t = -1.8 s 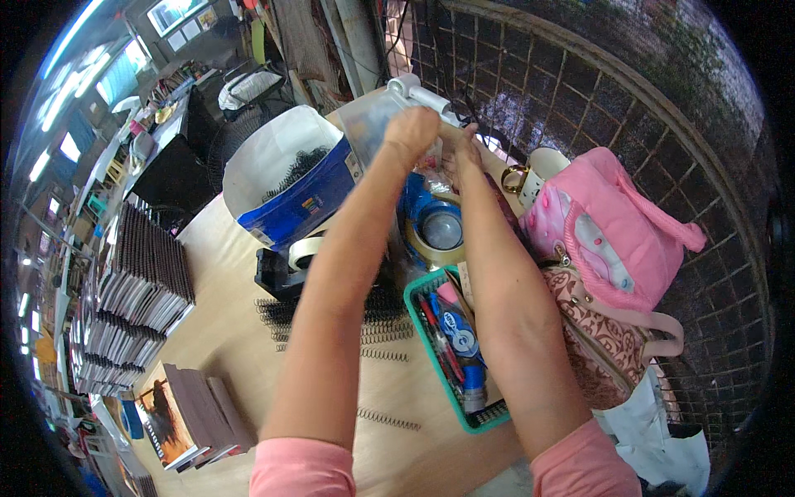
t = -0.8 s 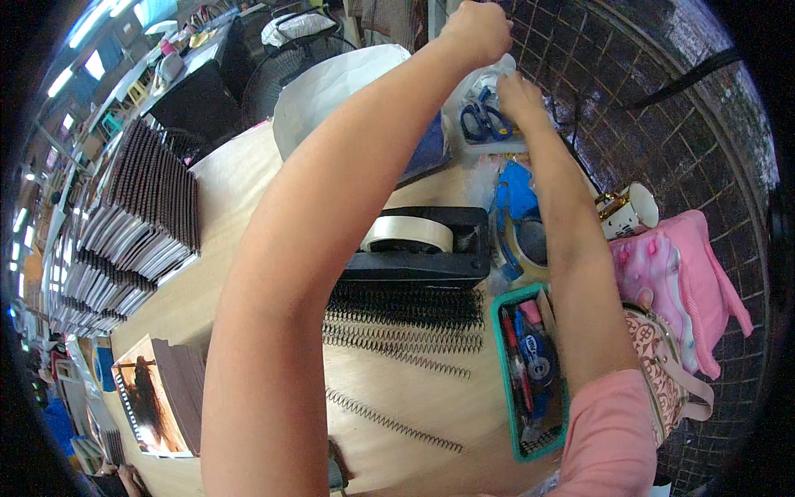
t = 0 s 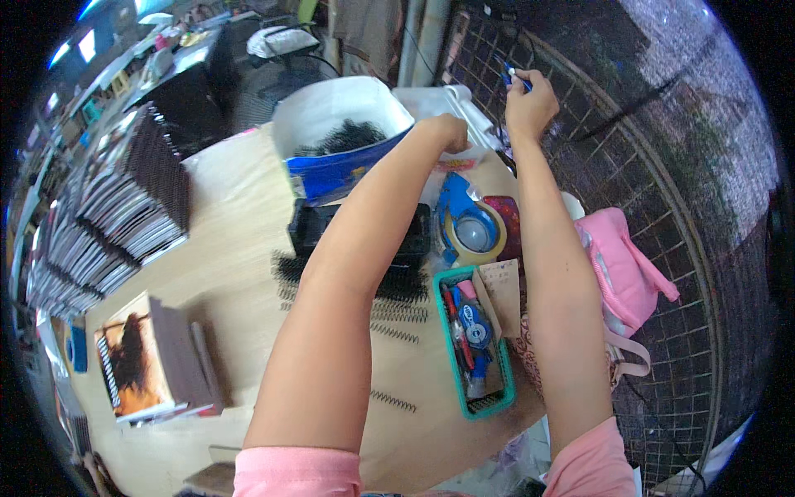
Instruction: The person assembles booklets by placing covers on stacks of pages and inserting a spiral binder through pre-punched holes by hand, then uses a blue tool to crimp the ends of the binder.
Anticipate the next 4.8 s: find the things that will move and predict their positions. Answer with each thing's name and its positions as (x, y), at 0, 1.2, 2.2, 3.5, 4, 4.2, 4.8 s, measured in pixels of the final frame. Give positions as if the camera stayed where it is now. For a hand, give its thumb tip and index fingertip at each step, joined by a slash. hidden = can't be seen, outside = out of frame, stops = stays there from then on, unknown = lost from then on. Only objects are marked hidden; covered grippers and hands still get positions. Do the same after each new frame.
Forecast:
blue-handled pliers: (515, 77) hidden hidden (354, 446) outside stops
orange-covered booklet: hidden outside (248, 485) (116, 462) (132, 490) stops
orange-covered booklet: (130, 360) (130, 360) (130, 360) (130, 360) (130, 360) (125, 366) outside
left hand: (468, 139)/(450, 132) outside (204, 474)/(194, 461) (104, 472)/(96, 462) (105, 370)/(111, 360) (115, 358)/(113, 357) (164, 486)/(149, 472)
right hand: (518, 79)/(520, 76) outside outside (372, 426)/(371, 403) (295, 482)/(268, 462) (279, 485)/(248, 463) outside

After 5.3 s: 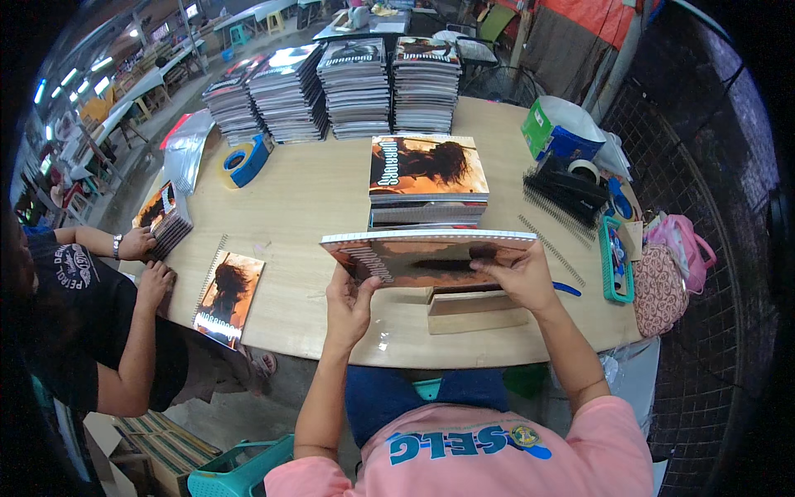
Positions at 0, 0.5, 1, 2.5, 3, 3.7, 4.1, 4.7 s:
orange-covered booklet: (429, 257) (427, 274) (457, 282) (441, 281) (440, 282) (438, 279) (450, 277) (464, 277)
dark green rubber pad: (510, 255) (510, 255) (510, 255) (510, 255) (510, 255) (512, 236) (533, 245) (505, 257)
black spiral coil: (553, 251) (553, 251) (553, 251) (551, 275) (543, 282) (544, 286) (532, 277) (511, 276)
left hand: (376, 278)/(367, 255) (380, 292)/(372, 274) (419, 308)/(398, 273) (497, 282)/(505, 272) (502, 284)/(508, 274) (505, 282)/(501, 268) (486, 284)/(480, 275) (457, 280)/(417, 262)
right hand: (473, 268)/(470, 243) (471, 273)/(465, 258) (501, 286)/(500, 261) (531, 273)/(526, 263) (524, 288)/(521, 267) (515, 262)/(509, 234) (545, 259)/(522, 249) (518, 261)/(502, 258)

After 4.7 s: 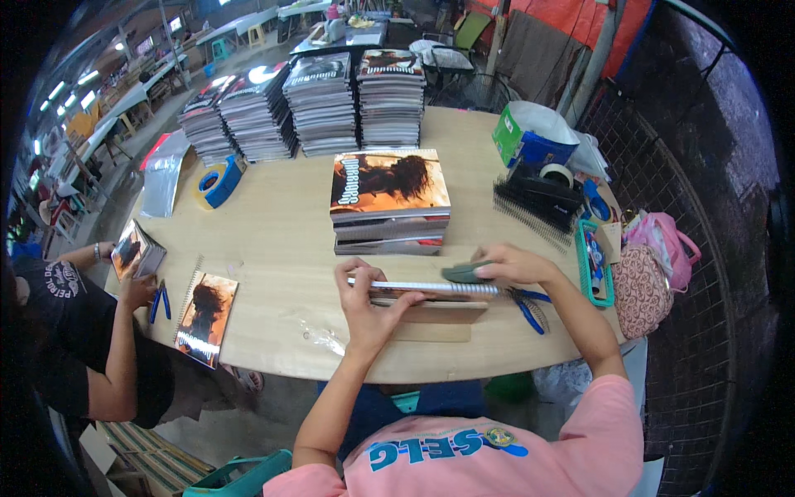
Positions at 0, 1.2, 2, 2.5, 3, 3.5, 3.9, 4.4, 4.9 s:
blue-handled pliers: (528, 306) (528, 306) (528, 306) (528, 306) (469, 239) (427, 252) (433, 268) (549, 270) (527, 289)
orange-covered booklet: (420, 294) (461, 309) (458, 300) (458, 297) (458, 303) (453, 305) (453, 303) (202, 299) (197, 311)
dark green rubber pad: (467, 272) (475, 283) (441, 260) (482, 256) stops
black spiral coil: (478, 290) (493, 311) (476, 293) (476, 289) (477, 296) (472, 294) (475, 293) (234, 293) (228, 326)
left hand: (422, 295)/(381, 280) (445, 292)/(414, 272) (412, 282)/(389, 245) (425, 274)/(420, 263) (426, 273)/(418, 250) (431, 274)/(411, 239) (429, 272)/(410, 242) (218, 219)/(218, 219) (247, 276)/(247, 268)
right hand: (486, 274)/(471, 270) (492, 282)/(477, 275) (446, 260)/(442, 262) (510, 293)/(522, 260) (475, 251)/(463, 229) (449, 262)/(442, 247) (446, 275)/(446, 256) (546, 276)/(549, 259) (530, 301)/(535, 273)

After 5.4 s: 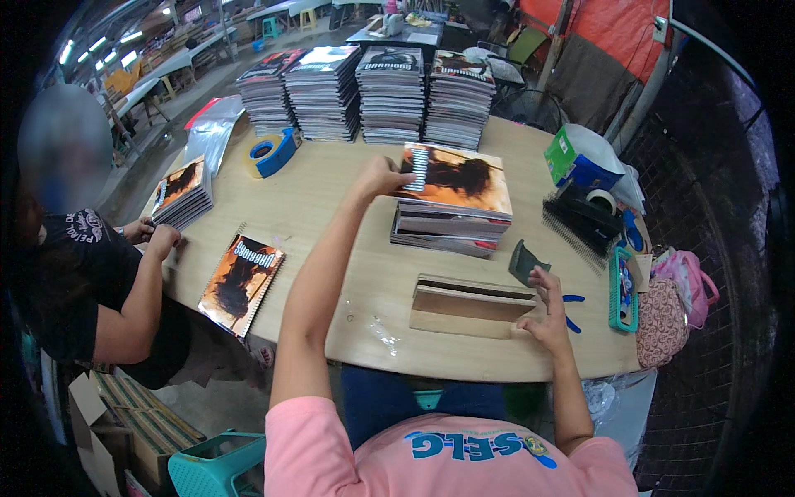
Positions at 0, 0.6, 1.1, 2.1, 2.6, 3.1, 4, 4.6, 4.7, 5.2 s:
orange-covered booklet: (453, 178) (406, 253) (406, 260) (493, 284) (483, 294) (456, 291) stops
dark green rubber pad: (527, 262) (527, 262) (527, 262) (527, 262) (527, 262) (527, 262) (527, 262) (526, 267) (524, 254) (558, 274)
black spiral coil: hidden hidden hidden hidden (573, 245) (576, 252) (550, 297) (559, 307) (556, 303) (544, 302)
left hand: (411, 179)/(392, 178) (361, 257)/(355, 232) (368, 269)/(350, 239) (441, 269)/(432, 257) (467, 297)/(444, 262) (521, 306)/(531, 292) (524, 302)/(529, 292) (535, 310)/(537, 299) (536, 307)/(536, 298) (522, 300)/(518, 292)
right hand: (514, 317)/(535, 273) (454, 264)/(454, 246) (455, 267)/(454, 252) (543, 295)/(528, 269) (553, 241)/(555, 234) (572, 253)/(569, 245) (541, 304)/(540, 287) (526, 254)/(538, 255) (512, 256)/(535, 251) (575, 280)/(546, 276)

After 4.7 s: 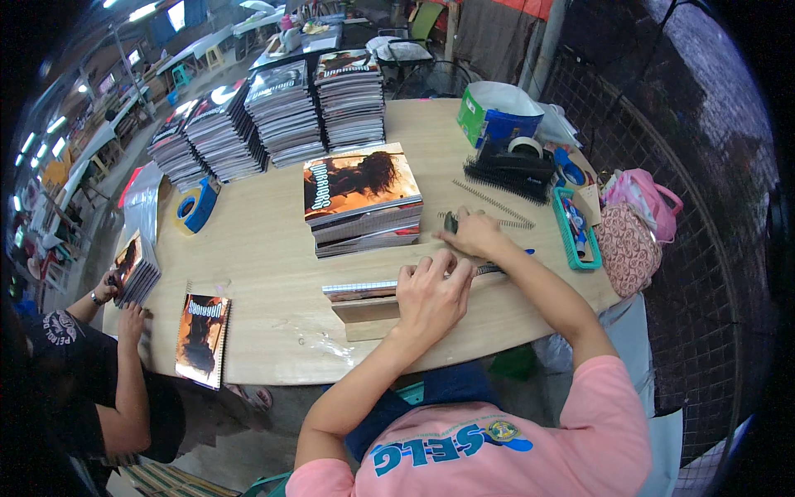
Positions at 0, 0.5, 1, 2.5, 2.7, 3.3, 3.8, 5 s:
dark green rubber pad: (452, 226) (483, 238) (466, 242) (466, 243) (452, 240) (471, 247) (458, 247) (468, 244)
left hand: (467, 280)/(463, 271) (448, 278)/(440, 271) (446, 281)/(437, 275) (466, 280)/(460, 269) (465, 280)/(457, 270) (433, 284)/(421, 275) (439, 284)/(428, 277) (451, 278)/(434, 272)
right hand: (439, 233)/(463, 219) (501, 239)/(472, 243) (501, 238)/(468, 251) (455, 228)/(473, 223) (442, 255)/(464, 229) (469, 253)/(451, 254) (465, 256)/(451, 254) (476, 246)/(470, 208)

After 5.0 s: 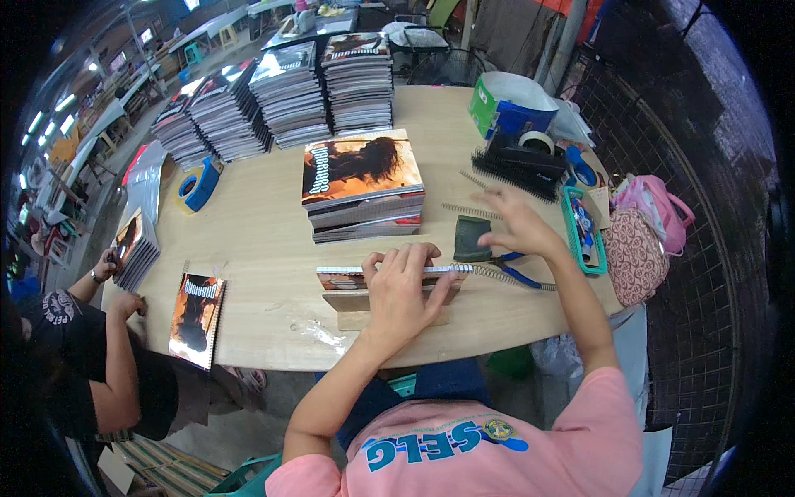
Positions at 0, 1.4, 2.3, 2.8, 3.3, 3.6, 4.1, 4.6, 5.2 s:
blue-handled pliers: (512, 267) (512, 267) (512, 267) (512, 267) (515, 266) (516, 266) (406, 224) (443, 246) (513, 263)
orange-covered booklet: (379, 278) (428, 283) (455, 277) (457, 279) (454, 278) (455, 274) (460, 277) (463, 275) (381, 226)
dark green rubber pad: (472, 239) (481, 269) (456, 242) (444, 234) (421, 249) (421, 249) (421, 249) hidden hidden
black spiral coil: (488, 272) (480, 290) (481, 270) (469, 273) (467, 270) (470, 269) (473, 269) (474, 266) (364, 280)
left hand: (450, 273)/(434, 266) (435, 284)/(395, 264) (406, 265)/(397, 252) (399, 267)/(385, 248) (411, 266)/(384, 227) (410, 258)/(386, 224) (410, 255)/(390, 222) (417, 258)/(395, 226) (311, 225)/(310, 203)
right hand: (480, 241)/(477, 201) (483, 272)/(465, 263) (459, 256)/(462, 240) (455, 221)/(431, 236) (456, 243)/(452, 217) (520, 272)/(534, 250) (439, 226)/(406, 217) (461, 246)/(457, 220) (517, 270)/(524, 248)

